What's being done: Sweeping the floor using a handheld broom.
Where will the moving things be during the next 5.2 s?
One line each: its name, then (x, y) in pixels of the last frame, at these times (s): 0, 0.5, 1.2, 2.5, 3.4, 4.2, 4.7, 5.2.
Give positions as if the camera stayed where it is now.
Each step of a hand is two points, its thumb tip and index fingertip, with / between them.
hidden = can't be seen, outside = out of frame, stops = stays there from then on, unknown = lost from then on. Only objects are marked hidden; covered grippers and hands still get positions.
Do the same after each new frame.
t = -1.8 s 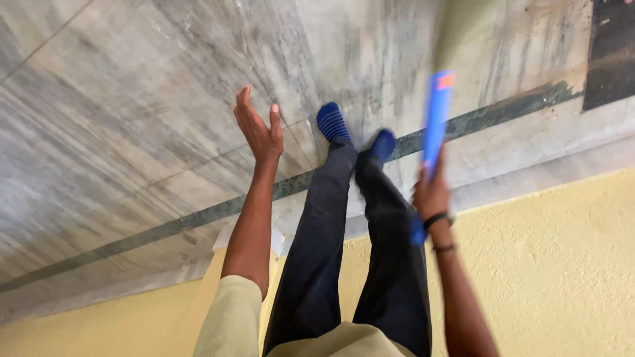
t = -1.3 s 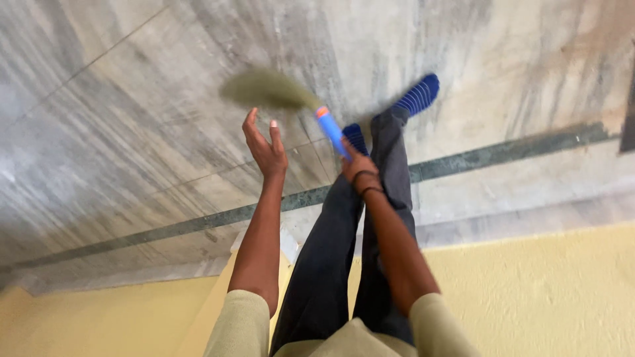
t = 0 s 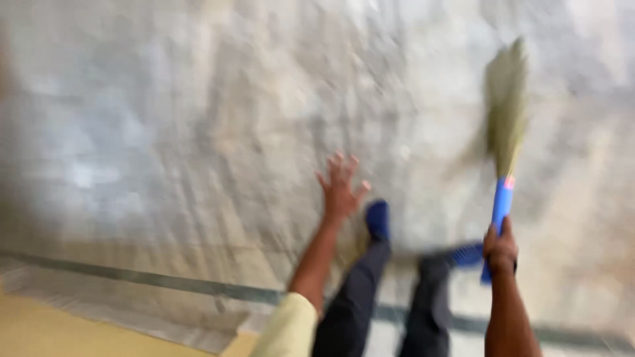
grass broom with blue handle: (506, 183) (424, 202) (606, 193) outside outside outside outside outside
left hand: (369, 185)/(354, 158) (336, 176)/(316, 156) (413, 160)/(405, 132) outside outside outside outside outside
right hand: (492, 225)/(508, 215) (428, 270)/(442, 246) (570, 233)/(594, 229) outside outside outside outside outside

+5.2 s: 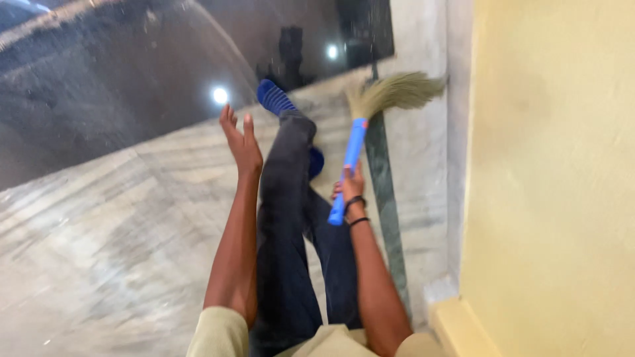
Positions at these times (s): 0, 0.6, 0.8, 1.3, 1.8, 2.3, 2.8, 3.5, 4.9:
grass broom with blue handle: (361, 123) outside outside outside outside outside outside outside (291, 32)
left hand: (248, 115)/(228, 102) (194, 53)/(175, 50) (194, 38)/(175, 37) (239, 45)/(224, 54) outside outside outside outside (242, 102)/(229, 122)
right hand: (347, 165)/(357, 159) outside outside outside outside outside outside outside outside

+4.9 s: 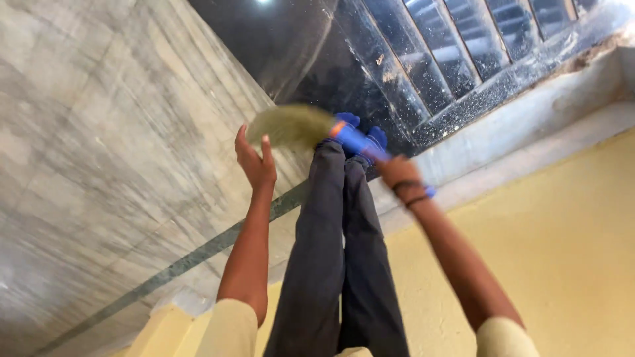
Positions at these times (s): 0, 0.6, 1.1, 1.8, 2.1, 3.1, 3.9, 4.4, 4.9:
grass broom with blue handle: (338, 130) (307, 112) (287, 42) (125, 112) outside outside outside outside (461, 48)
left hand: (266, 135)/(245, 123) (246, 130)/(228, 119) (139, 151)/(125, 147) (136, 147)/(120, 145) outside (16, 49)/(18, 57) outside outside outside
right hand: (379, 164)/(386, 164) (331, 193)/(338, 163) (304, 101)/(314, 76) (168, 138)/(162, 118) (225, 15)/outside outside (183, 7)/outside outside (406, 83)/(429, 93)

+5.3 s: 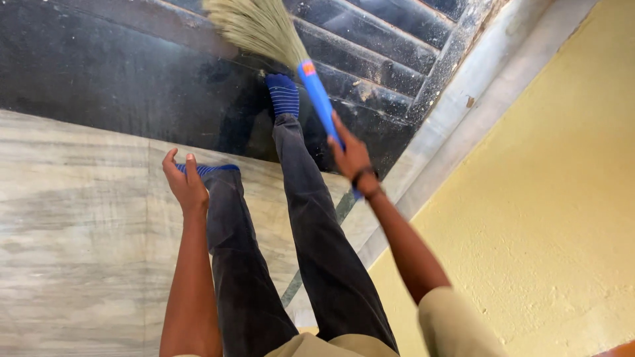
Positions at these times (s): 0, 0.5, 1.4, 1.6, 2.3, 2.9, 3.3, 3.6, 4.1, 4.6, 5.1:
grass broom with blue handle: (307, 69) (408, 79) (227, 126) (306, 146) (231, 182) (367, 164) (280, 175) (157, 98) (418, 146) (28, 224) (50, 147)
left hand: (189, 156)/(176, 148) (215, 122)/(206, 110) (170, 228)/(174, 218) (181, 216)/(182, 210) (201, 224)/(201, 219) (202, 174)/(183, 163) (178, 159)/(144, 155) (174, 161)/(143, 157) (132, 147)/(111, 136) (57, 205)/(52, 201) (44, 247)/(51, 245)
right hand: (332, 138)/(339, 110) (410, 122)/(413, 114) (254, 173)/(251, 178) (323, 182)/(321, 196) (278, 253)/(275, 221) (377, 201)/(382, 187) (314, 253)/(315, 220) (201, 149)/(192, 137) (415, 175)/(415, 179) (115, 278)/(91, 250) (113, 173)/(92, 150)

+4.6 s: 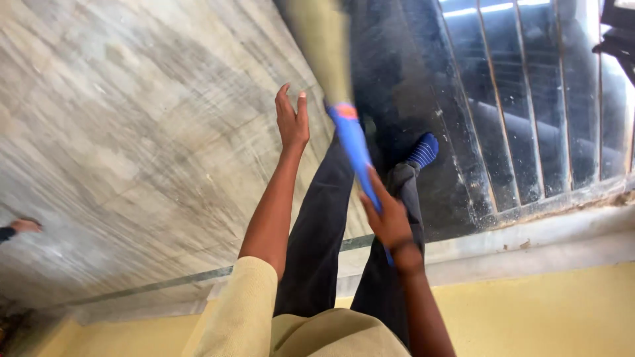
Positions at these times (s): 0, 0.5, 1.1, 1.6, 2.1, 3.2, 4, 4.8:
grass broom with blue handle: (344, 112) (335, 52) (243, 45) outside outside outside outside (121, 119)
left hand: (305, 94)/(289, 84) (248, 108)/(237, 107) (228, 91)/(220, 91) outside/(151, 4) (153, 5)/(149, 17) outside (72, 41)/(94, 65) (77, 137)/(91, 156)
right hand: (360, 196)/(371, 165) (360, 108)/(365, 81) (282, 126)/(284, 87) outside (333, 6)/(327, 30) outside outside (126, 89)/(121, 94)

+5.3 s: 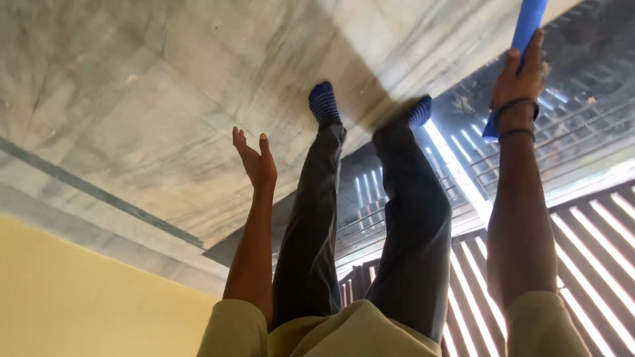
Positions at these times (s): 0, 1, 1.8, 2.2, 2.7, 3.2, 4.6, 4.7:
grass broom with blue handle: (533, 10) outside outside outside outside outside outside outside
left hand: (263, 134)/(234, 128) (518, 79)/(506, 40) outside outside outside outside outside outside
right hand: (516, 50)/(544, 26) (589, 149)/(606, 147) (620, 45)/outside (605, 151)/(602, 158) (626, 26)/outside outside outside outside

